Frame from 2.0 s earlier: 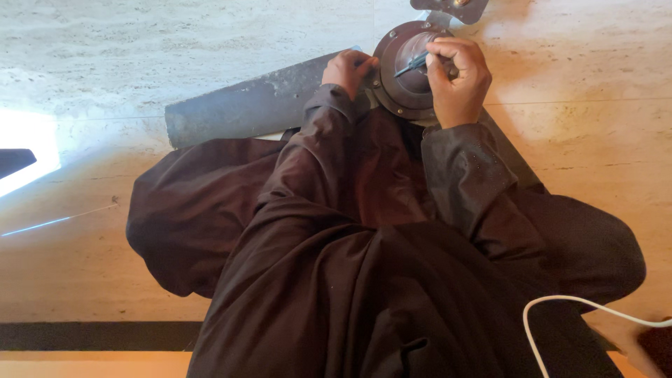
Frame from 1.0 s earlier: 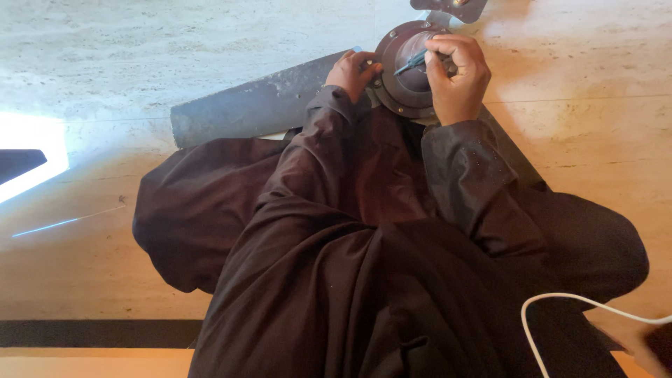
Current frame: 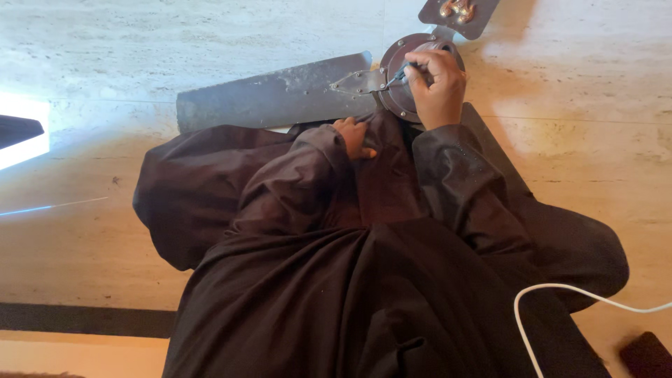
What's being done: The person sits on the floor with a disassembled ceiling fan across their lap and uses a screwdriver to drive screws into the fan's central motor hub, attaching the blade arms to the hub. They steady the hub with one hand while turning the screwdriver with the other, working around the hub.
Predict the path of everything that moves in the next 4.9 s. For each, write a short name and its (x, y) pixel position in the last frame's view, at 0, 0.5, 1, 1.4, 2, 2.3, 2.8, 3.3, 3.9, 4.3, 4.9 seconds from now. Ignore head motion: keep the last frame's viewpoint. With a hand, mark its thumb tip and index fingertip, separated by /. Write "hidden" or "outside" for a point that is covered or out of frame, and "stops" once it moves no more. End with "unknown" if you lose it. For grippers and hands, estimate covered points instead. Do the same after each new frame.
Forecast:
green-handled screwdriver: (401, 76) (388, 75) (382, 73) (378, 73) (387, 69) (392, 70) stops
left hand: (377, 156)/(364, 129) (373, 159)/(363, 135) (349, 136)/(334, 104) (317, 130)/(312, 48) (317, 122)/(324, 49) (316, 121)/(326, 51) (314, 115)/(327, 50) (315, 116)/(328, 48) (314, 113)/(327, 50) (316, 121)/(327, 51) (318, 123)/(329, 50)
right hand: (408, 69)/(411, 58) (396, 69)/(400, 58) (389, 68)/(394, 57) (384, 68)/(390, 57) (394, 65)/(401, 54) (400, 65)/(406, 55) (400, 66)/(407, 57) (399, 68)/(411, 54) (400, 68)/(404, 52) (395, 70)/(401, 53) (402, 66)/(405, 52)

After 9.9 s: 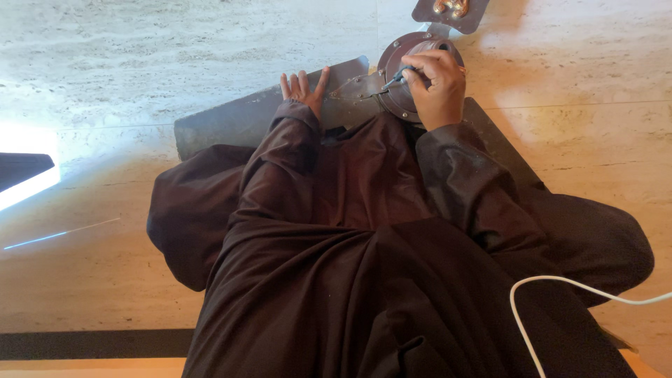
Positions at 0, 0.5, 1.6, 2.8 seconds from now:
green-handled screwdriver: (397, 78) (394, 79) (392, 80) (436, 64)
right hand: (405, 74)/(407, 59) (399, 72)/(403, 59) (399, 71)/(403, 63) (469, 43)/(488, 14)

